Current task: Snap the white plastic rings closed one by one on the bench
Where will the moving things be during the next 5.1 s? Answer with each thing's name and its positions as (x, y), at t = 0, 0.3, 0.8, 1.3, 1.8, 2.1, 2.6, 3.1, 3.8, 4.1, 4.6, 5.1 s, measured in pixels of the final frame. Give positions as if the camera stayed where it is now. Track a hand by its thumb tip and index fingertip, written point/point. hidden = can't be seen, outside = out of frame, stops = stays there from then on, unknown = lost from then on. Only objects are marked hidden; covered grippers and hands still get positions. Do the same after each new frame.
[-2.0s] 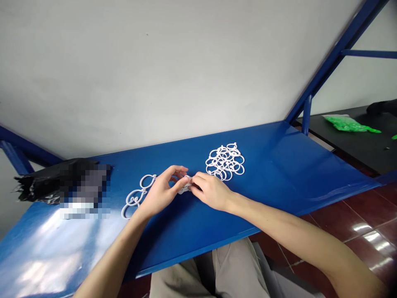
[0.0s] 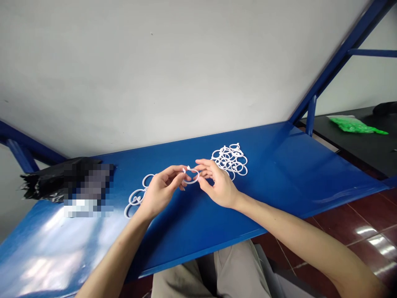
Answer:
white plastic ring: (192, 175) (193, 177) (195, 183) (238, 151) (237, 152) hidden hidden hidden hidden hidden hidden hidden
white plastic ring: hidden hidden (161, 185) (161, 185) (157, 184) (180, 176) (188, 190) (196, 179) (193, 182) (203, 169) (239, 151) hidden
white plastic ring: hidden (166, 178) (166, 178) (166, 178) (161, 173) (171, 172) (179, 171) (174, 174) (168, 178) (170, 177) (172, 176) (186, 181)
left hand: (186, 172)/(187, 171) (189, 174)/(192, 171) (192, 180)/(199, 176) (160, 178)/(166, 170) (159, 168)/(158, 169) (169, 165)/(166, 169) (174, 165)/(171, 168) (189, 181)/(193, 174) (191, 177)/(195, 179) (183, 175)/(190, 167) (168, 177)/(175, 177) (188, 188)/(190, 188)
right hand: (199, 178)/(193, 165) (197, 176)/(193, 175) (201, 182)/(192, 181) (240, 148)/(237, 147) (238, 147)/(236, 146) (206, 168)/(201, 159) (193, 185)/(191, 184) (197, 171)/(196, 171) (195, 182)/(196, 185) (203, 166)/(202, 168) (238, 148)/(237, 149) (201, 176)/(196, 169)

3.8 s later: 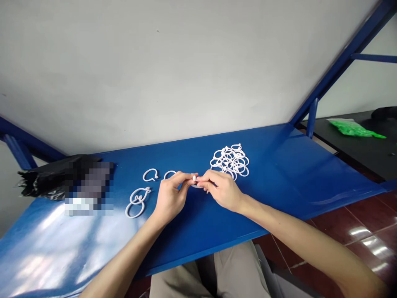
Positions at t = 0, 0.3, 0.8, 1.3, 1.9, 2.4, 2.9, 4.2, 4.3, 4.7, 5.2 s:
white plastic ring: (197, 182) (207, 169) (241, 152) hidden hidden hidden hidden hidden hidden hidden hidden
white plastic ring: (171, 177) (172, 176) (175, 175) (189, 181) (197, 176) (197, 182) (229, 154) hidden hidden hidden hidden
white plastic ring: (150, 175) (150, 175) (150, 175) (150, 175) (150, 175) (150, 175) hidden (194, 179) (195, 178) (195, 181) (243, 145)
left hand: (194, 177)/(197, 179) (186, 175)/(193, 167) (170, 176)/(177, 177) (190, 188)/(192, 188) (194, 175)/(194, 174) (193, 178)/(194, 185) (158, 172)/(161, 163) (191, 173)/(191, 166) (190, 172)/(191, 169) (192, 177)/(193, 180) (156, 178)/(165, 169)
right hand: (198, 182)/(199, 186) (206, 166)/(205, 168) (240, 149)/(239, 150) (204, 177)/(199, 169) (202, 176)/(195, 169) (200, 183)/(194, 182) (226, 150)/(222, 145) (201, 180)/(198, 175) (201, 179)/(197, 174) (201, 183)/(195, 185) (238, 150)/(233, 149)

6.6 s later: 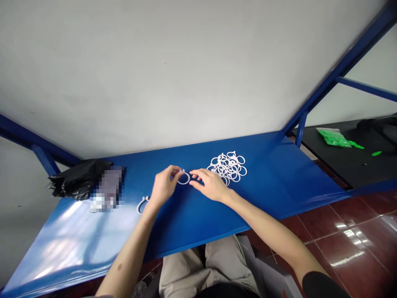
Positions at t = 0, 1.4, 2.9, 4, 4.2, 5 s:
white plastic ring: (184, 177) (244, 167) hidden hidden hidden hidden
white plastic ring: (144, 206) (144, 206) (190, 174) (238, 164) (236, 164) hidden
left hand: (182, 172)/(181, 171) (145, 198)/(143, 189) (188, 171)/(187, 169) (187, 176)/(185, 169) stops
right hand: (192, 182)/(191, 175) (241, 165)/(239, 164) (192, 173)/(186, 169) (236, 163)/(233, 161) (234, 161)/(231, 157) (188, 195)/(186, 185)

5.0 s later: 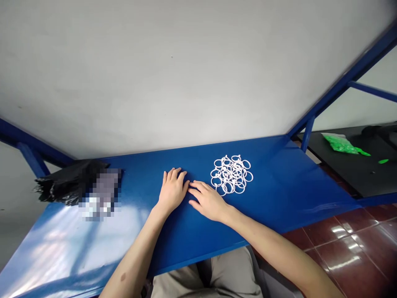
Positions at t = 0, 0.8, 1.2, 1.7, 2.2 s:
right hand: (189, 201)/(187, 190) (190, 201)/(187, 191) (190, 201)/(187, 191) (213, 180)/(210, 177) (223, 174)/(221, 174)

